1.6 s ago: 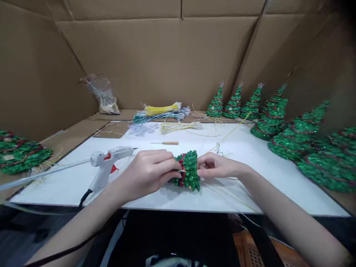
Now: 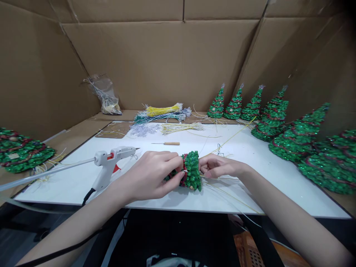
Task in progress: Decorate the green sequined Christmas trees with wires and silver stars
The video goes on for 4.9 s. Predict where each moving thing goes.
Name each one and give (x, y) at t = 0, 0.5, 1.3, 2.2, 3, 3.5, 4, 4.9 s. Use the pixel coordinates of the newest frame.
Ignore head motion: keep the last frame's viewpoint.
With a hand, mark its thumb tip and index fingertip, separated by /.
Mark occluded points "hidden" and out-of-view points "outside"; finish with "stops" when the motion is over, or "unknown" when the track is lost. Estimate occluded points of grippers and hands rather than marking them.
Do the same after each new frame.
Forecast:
green Christmas tree with red garland: (186, 170) (190, 170) (192, 170) (187, 172) (189, 172) (190, 172) (179, 172) (179, 171)
white hot glue gun: (110, 162) (110, 162) (110, 162) (110, 162) (110, 162) (110, 162) (110, 162) (118, 162)
left hand: (182, 173)/(177, 176) (182, 173)/(179, 178) (183, 176)/(176, 180) (182, 176)/(178, 175) (178, 164)/(182, 175) (180, 176)/(183, 175) (124, 190)/(121, 193) (122, 174)/(124, 170)
right hand: (205, 179)/(202, 180) (197, 176)/(197, 178) (198, 183)/(201, 177) (197, 181)/(202, 178) (197, 181)/(201, 178) (196, 178)/(201, 179) (198, 182)/(202, 178) (196, 181)/(202, 179)

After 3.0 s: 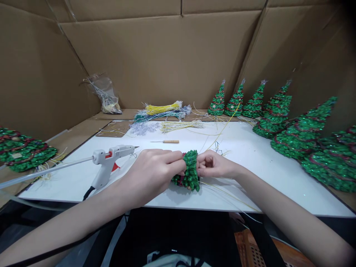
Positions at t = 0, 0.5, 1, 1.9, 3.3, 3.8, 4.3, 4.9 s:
green Christmas tree with red garland: (187, 170) (187, 170) (177, 170) (177, 170) (179, 165) stops
white hot glue gun: (108, 160) (108, 160) (108, 160) (116, 161) (126, 195) (139, 204) (141, 210) (144, 214)
left hand: (175, 162)/(180, 173) (177, 174)/(180, 173) (121, 188)/(119, 191) (121, 172)/(123, 168) (139, 200)/(145, 197) (146, 201)/(140, 210) (139, 210)/(138, 213) (136, 213)/(137, 218)

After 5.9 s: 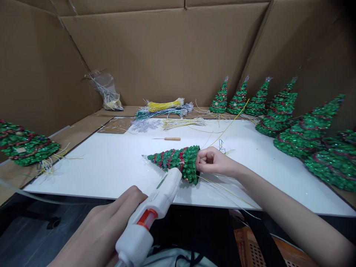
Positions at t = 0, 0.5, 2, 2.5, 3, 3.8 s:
left hand: (134, 227)/(140, 227) (139, 226)/(145, 225) (146, 222)/(142, 224) unknown

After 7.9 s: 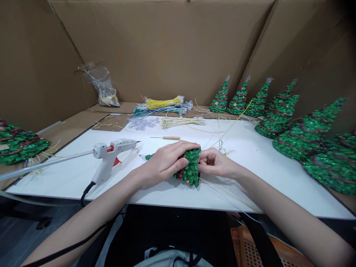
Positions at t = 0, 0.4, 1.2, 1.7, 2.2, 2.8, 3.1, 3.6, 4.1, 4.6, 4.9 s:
left hand: (189, 161)/(201, 148) (188, 164)/(201, 148) (186, 162)/(200, 146) (166, 173)/(182, 170) (168, 182)/(185, 176) (166, 185)/(184, 176) (167, 186)/(185, 176) (168, 187)/(186, 177) (169, 186)/(186, 179) (165, 186)/(182, 172) (166, 190)/(184, 175)
right hand: (194, 174)/(201, 171) (194, 175)/(201, 171) (193, 175)/(203, 172) (193, 174)/(200, 172) (193, 173)/(202, 172) (201, 166)/(201, 172) (197, 168)/(200, 173) stops

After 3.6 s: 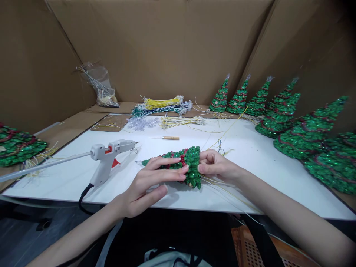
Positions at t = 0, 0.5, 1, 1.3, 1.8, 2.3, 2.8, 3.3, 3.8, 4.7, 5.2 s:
green Christmas tree with red garland: (182, 164) (182, 164) (181, 164) (181, 164) (181, 164) (181, 165) (179, 167) (177, 167) (179, 168) (187, 170) (188, 170)
wooden-handled awl: (168, 138) (168, 138) (168, 138) (168, 138) (168, 138) (168, 138) (168, 138) (175, 139) (181, 147) (173, 160) (173, 161)
left hand: (167, 190)/(185, 178) (168, 188)/(186, 181) (164, 188)/(181, 174) (165, 192)/(184, 177) (166, 192)/(185, 178) (168, 193)/(188, 179) (165, 150)/(175, 140) (177, 138)/(174, 139) (183, 148)/(184, 150) (168, 160)/(177, 173) (167, 161)/(177, 173)
right hand: (197, 170)/(198, 172) (197, 168)/(202, 171) (197, 168)/(199, 171) (196, 169)/(195, 171) (197, 169)/(199, 171) (198, 168)/(206, 171) (197, 169)/(201, 171) (197, 168)/(204, 170) stops

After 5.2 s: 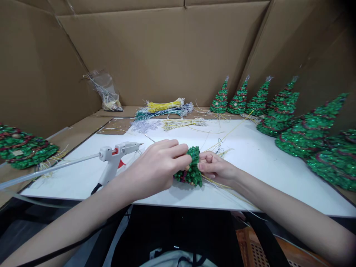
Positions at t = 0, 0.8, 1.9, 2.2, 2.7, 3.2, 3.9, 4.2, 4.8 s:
green Christmas tree with red garland: (190, 169) (187, 165) (189, 168) (192, 168) (183, 167) stops
wooden-handled awl: (175, 160) (178, 164) (172, 158) (170, 158) (176, 151) (175, 142) (181, 143) (184, 141) (184, 141)
left hand: (170, 160)/(179, 172) (179, 162)/(182, 168) (172, 163)/(179, 170) (173, 164)/(179, 172) (180, 151)/(180, 155) (176, 142)/(176, 143) (186, 140)/(183, 136) (195, 132)/(195, 127) (199, 133)/(200, 128)
right hand: (197, 167)/(207, 169) (198, 167)/(207, 169) (196, 167)/(210, 168) (197, 167)/(208, 167) (198, 169)/(206, 169) (197, 167)/(202, 168) (197, 168)/(201, 168) (197, 168)/(198, 168) (196, 167)/(195, 170)

